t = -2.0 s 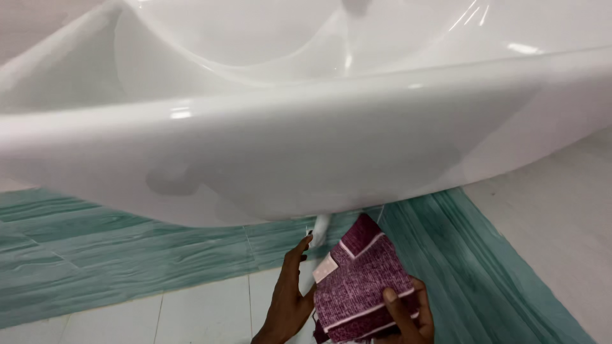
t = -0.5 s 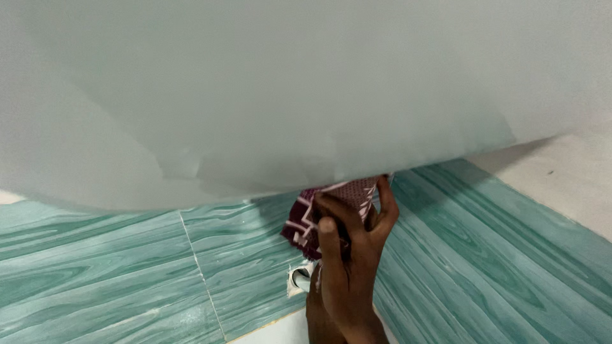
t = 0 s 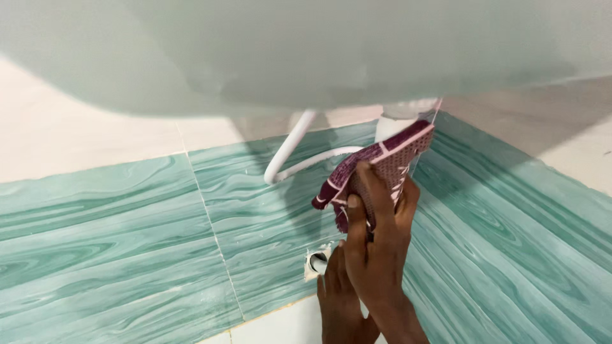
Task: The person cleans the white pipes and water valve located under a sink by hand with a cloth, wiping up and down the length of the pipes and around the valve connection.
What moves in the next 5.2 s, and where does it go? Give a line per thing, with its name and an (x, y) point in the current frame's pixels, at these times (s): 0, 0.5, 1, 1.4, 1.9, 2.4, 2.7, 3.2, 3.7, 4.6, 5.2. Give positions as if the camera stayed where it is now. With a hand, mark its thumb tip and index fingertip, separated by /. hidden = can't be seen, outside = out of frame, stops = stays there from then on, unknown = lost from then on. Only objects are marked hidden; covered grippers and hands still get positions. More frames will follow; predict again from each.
purple floral cloth: (373, 170) (384, 153) (402, 184) (399, 161) (361, 235) (373, 221) (353, 251) (376, 203) (362, 236) (430, 147) (473, 134)
left hand: (388, 288)/(346, 244) (386, 298)/(340, 249) (382, 308)/(342, 254) (379, 310)/(337, 253) (372, 307)/(337, 254) (374, 315)/(339, 260) (358, 322)/(329, 271) (305, 285)/(298, 255) (331, 273)/(320, 251) (369, 291)/(329, 254) (370, 296)/(330, 252)
right hand: (356, 199)/(365, 163) (360, 140)/(414, 110) (374, 158)/(399, 140) (366, 128)/(374, 135) (398, 196)/(376, 181) (349, 198)/(359, 191) (337, 228)/(352, 216) (352, 173)/(361, 174) (339, 216)/(358, 205) (393, 134)/(455, 92) (418, 153)/(452, 112)

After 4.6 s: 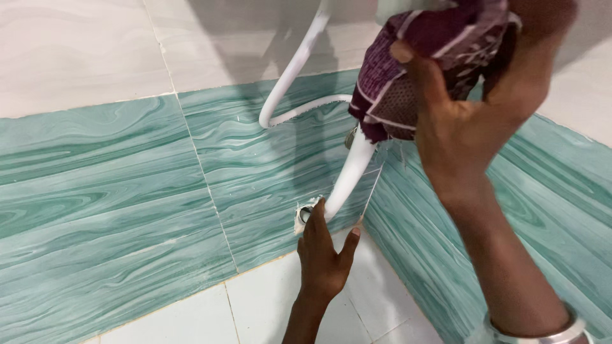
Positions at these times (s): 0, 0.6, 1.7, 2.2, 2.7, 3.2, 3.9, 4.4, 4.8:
purple floral cloth: (426, 69) (469, 57) (403, 74) (365, 167) (364, 159) (422, 76) (353, 204) (364, 100) (335, 196)
left hand: (357, 230)/(319, 199) (358, 235)/(320, 197) (357, 248)/(317, 201) (358, 253)/(320, 204) (355, 252)/(322, 205) (357, 246)/(319, 198) (351, 253)/(315, 205) (347, 250)/(316, 201) (350, 254)/(321, 208)
right hand: (388, 59)/(457, 1) (411, 84)/(451, 31) (375, 59)/(381, 53) (363, 153)/(371, 133) (345, 133)/(366, 118) (393, 65)/(419, 43) (333, 194)/(344, 176) (337, 106)/(354, 90) (323, 208)/(330, 176)

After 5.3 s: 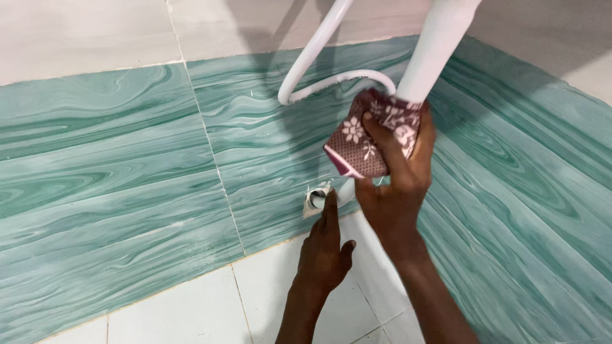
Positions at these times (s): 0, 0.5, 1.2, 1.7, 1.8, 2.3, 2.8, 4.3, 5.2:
purple floral cloth: (375, 134) (451, 145) (345, 198) (384, 149) (358, 188) (470, 106) (347, 213) (420, 111) (365, 201)
left hand: (353, 246)/(328, 194) (321, 212)/(299, 176) (329, 234)/(322, 187) (349, 236)/(329, 188) (345, 243)/(332, 192) (343, 245)/(332, 189) (339, 274)/(338, 229) (363, 239)/(336, 187) (358, 255)/(327, 187)
right hand: (354, 155)/(365, 125) (428, 174)/(439, 140) (333, 199)/(334, 186) (359, 131)/(366, 127) (341, 170)/(347, 167) (425, 143)/(444, 98) (336, 213)/(341, 198) (389, 77)/(396, 83) (347, 185)/(354, 176)

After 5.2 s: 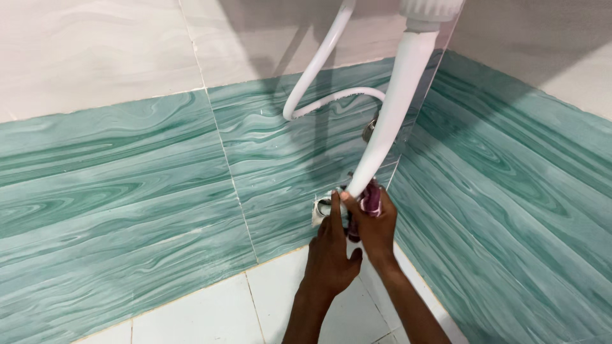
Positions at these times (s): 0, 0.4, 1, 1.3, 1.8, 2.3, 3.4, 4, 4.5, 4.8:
purple floral cloth: (365, 205) (435, 80) (347, 195) (338, 243) (380, 157) (371, 200) (433, 89) (432, 108) (374, 173) (422, 66)
left hand: (361, 255)/(330, 194) (343, 237)/(313, 183) (335, 220)/(316, 181) (344, 215)/(320, 191) (350, 231)/(338, 193) (351, 244)/(336, 202) (394, 227)/(359, 175) (386, 227)/(355, 176) (380, 242)/(353, 190) (390, 240)/(357, 184)
right hand: (348, 191)/(355, 183) (391, 91)/(417, 67) (333, 204)/(341, 182) (326, 242)/(334, 227) (360, 143)/(369, 134) (355, 184)/(358, 180) (446, 97)/(445, 63) (408, 123)/(463, 92) (358, 179)/(375, 152) (392, 113)/(427, 76)

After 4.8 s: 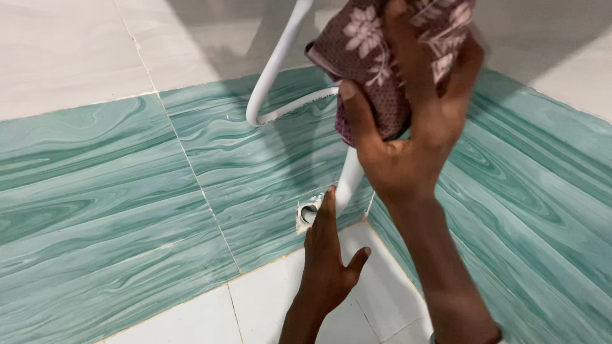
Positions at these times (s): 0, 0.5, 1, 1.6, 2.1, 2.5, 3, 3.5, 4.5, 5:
purple floral cloth: (387, 57) (349, 188) (340, 177) (354, 121) (384, 125) (335, 174) (378, 92) (335, 195) (344, 208) (332, 206)
left hand: (369, 252)/(330, 192) (348, 279)/(331, 221) (345, 246)/(318, 199) (350, 249)/(320, 195) (346, 244)/(316, 197) (345, 246)/(320, 197) (349, 241)/(316, 190) (343, 245)/(320, 195) (346, 250)/(311, 196) (328, 233)/(296, 188)
right hand: (358, 113)/(392, 70) (335, 202)/(341, 176) (324, 190)/(331, 166) (336, 143)/(345, 108) (352, 153)/(368, 122) (324, 185)/(329, 157) (368, 117)/(411, 74) (340, 191)/(343, 184) (361, 172)/(340, 178) (322, 185)/(326, 194)

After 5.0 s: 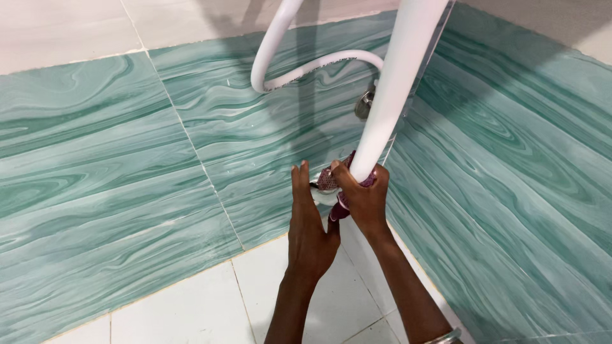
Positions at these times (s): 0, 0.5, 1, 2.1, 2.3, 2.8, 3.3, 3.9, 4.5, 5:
purple floral cloth: (342, 183) (339, 189) (386, 71) (378, 111) (378, 90) (332, 184) (389, 75) (331, 175) outside outside
left hand: (337, 213)/(303, 163) (337, 205)/(311, 161) (315, 190)/(284, 159) (320, 191)/(302, 163) (312, 188)/(298, 162) (323, 192)/(313, 166) (315, 190)/(299, 161) (327, 193)/(313, 165) (342, 202)/(309, 161) (352, 202)/(317, 160)
right hand: (332, 161)/(336, 170) (318, 193)/(325, 180) (335, 113)/(385, 51) (337, 134)/(350, 107) (339, 109)/(348, 90) (321, 190)/(319, 178) (355, 104)/(366, 69) (318, 190)/(316, 169) (436, 3)/outside outside

